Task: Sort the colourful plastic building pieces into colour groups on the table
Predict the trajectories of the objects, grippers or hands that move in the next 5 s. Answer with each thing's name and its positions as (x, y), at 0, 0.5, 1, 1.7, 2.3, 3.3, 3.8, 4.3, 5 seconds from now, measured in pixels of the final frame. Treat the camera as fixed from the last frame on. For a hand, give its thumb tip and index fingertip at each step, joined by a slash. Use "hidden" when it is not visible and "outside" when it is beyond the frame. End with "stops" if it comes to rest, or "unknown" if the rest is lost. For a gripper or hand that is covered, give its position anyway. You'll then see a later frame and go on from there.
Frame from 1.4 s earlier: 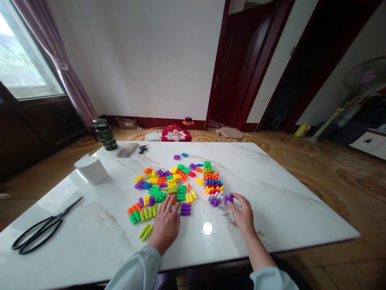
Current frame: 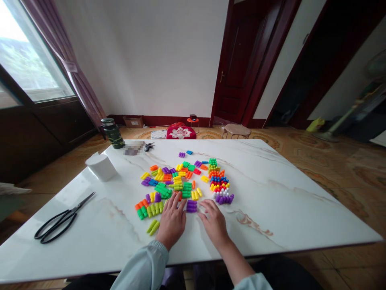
purple building piece: (192, 206) (192, 208) (202, 204) (195, 211) (195, 209) (203, 198) (203, 204) (197, 197) (224, 201)
right hand: (205, 212)/(199, 204) (196, 209)/(193, 204) (203, 206)/(202, 204) (202, 209)/(195, 204) (202, 209)/(196, 203) (207, 201)/(205, 194) (207, 208)/(202, 200) (199, 199)/(198, 193) (237, 194)/(241, 188)

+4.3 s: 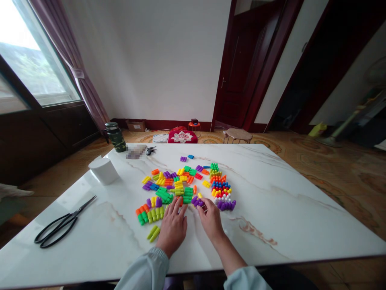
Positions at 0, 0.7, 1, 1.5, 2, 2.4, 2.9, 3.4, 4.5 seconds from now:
purple building piece: (198, 202) (226, 207) (226, 207) hidden hidden hidden hidden hidden hidden
pile of colourful building pieces: (182, 187) (182, 187) (182, 187) (178, 189) (171, 189) (170, 188) (161, 192) (156, 195) (149, 183)
left hand: (183, 216)/(188, 205) (182, 217)/(188, 205) (183, 216)/(188, 203) (190, 220)/(187, 198) (194, 233)/(199, 209) (191, 224)/(190, 200) (185, 220)/(185, 197) (166, 235)/(166, 216) (194, 160)/(194, 156)
right hand: (200, 204)/(199, 198) (239, 200)/(243, 193) (232, 185)/(233, 178) (202, 177)/(202, 172) (211, 161)/(210, 161) (191, 164)/(191, 165) (197, 199)/(198, 186) (171, 192)/(180, 181) (209, 190)/(215, 180)

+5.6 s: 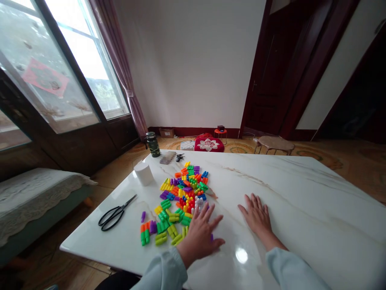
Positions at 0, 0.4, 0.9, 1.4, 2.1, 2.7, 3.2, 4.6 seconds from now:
pile of colourful building pieces: (183, 197) (180, 201) (183, 201) (181, 197) (185, 196) (187, 200) (198, 202) (207, 204)
left hand: (220, 233)/(219, 211) (195, 244)/(200, 225) (178, 226)/(168, 212) (197, 242)/(188, 215) (191, 203)/(191, 184) (167, 178)/(168, 174) (192, 183)/(193, 179) (201, 164)/(201, 161)
right hand: (240, 206)/(246, 197) (217, 235)/(226, 217) (202, 218)/(209, 203) (194, 205)/(195, 191) (198, 199)/(193, 187) (205, 176)/(207, 171) (209, 185)/(210, 180) (223, 188)/(224, 179)

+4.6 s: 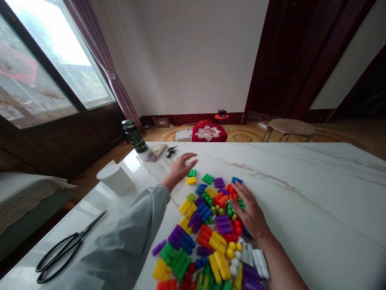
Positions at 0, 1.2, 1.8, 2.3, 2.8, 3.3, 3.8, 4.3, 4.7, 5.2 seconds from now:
pile of colourful building pieces: (208, 226) (211, 258) (213, 257) (223, 245) (222, 233) (225, 225) (224, 225) (220, 225) stops
left hand: (197, 164)/(198, 159) outside/(139, 272) outside/(177, 281) outside/(230, 281) (177, 249)/(162, 225) (205, 237)/(188, 212) (203, 223)/(190, 204) (199, 224)/(192, 208) outside/(210, 238) (220, 268)/(210, 234)
right hand: (231, 200)/(231, 184) (278, 206)/(265, 196) outside/(251, 275) outside/(283, 265) (284, 259)/(297, 239) (277, 223)/(279, 208) (245, 178)/(246, 176) (262, 257)/(267, 227) (255, 255)/(264, 229) (283, 273)/(280, 248)

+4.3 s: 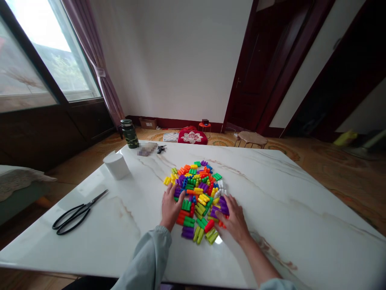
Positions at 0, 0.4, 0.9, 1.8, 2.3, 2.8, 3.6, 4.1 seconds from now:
purple building piece: hidden hidden (223, 202) (227, 204) (230, 204) (224, 207) (226, 206) (236, 184)
left hand: (183, 192)/(178, 184) (198, 225)/(189, 200) (194, 214)/(189, 198) (199, 221)/(194, 201) (198, 219)/(194, 202) (198, 219)/(195, 203) (199, 208)/(196, 190) (196, 205)/(197, 190)
right hand: (219, 208)/(224, 194) (215, 206)/(222, 194) (226, 209)/(227, 200) (227, 209)/(228, 202) (233, 211)/(234, 202) (230, 210)/(223, 198) (226, 208)/(225, 204) (238, 188)/(236, 185)

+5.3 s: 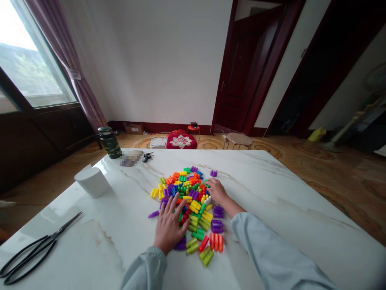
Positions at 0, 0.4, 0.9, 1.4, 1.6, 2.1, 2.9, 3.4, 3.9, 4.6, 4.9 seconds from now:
purple building piece: (218, 212) (218, 212) (218, 212) (222, 215) (223, 217) (224, 186) (225, 192) (226, 192) (225, 184) (214, 176) (213, 177)
right hand: (209, 188)/(203, 185) (211, 191)/(207, 184) (220, 201)/(218, 198) (225, 219)/(222, 212) (226, 217)/(225, 216) (228, 187)/(224, 187) (231, 191)/(223, 187) (224, 197)/(226, 190) (224, 191)/(223, 186) (215, 178)/(218, 174) (221, 188)/(223, 186)

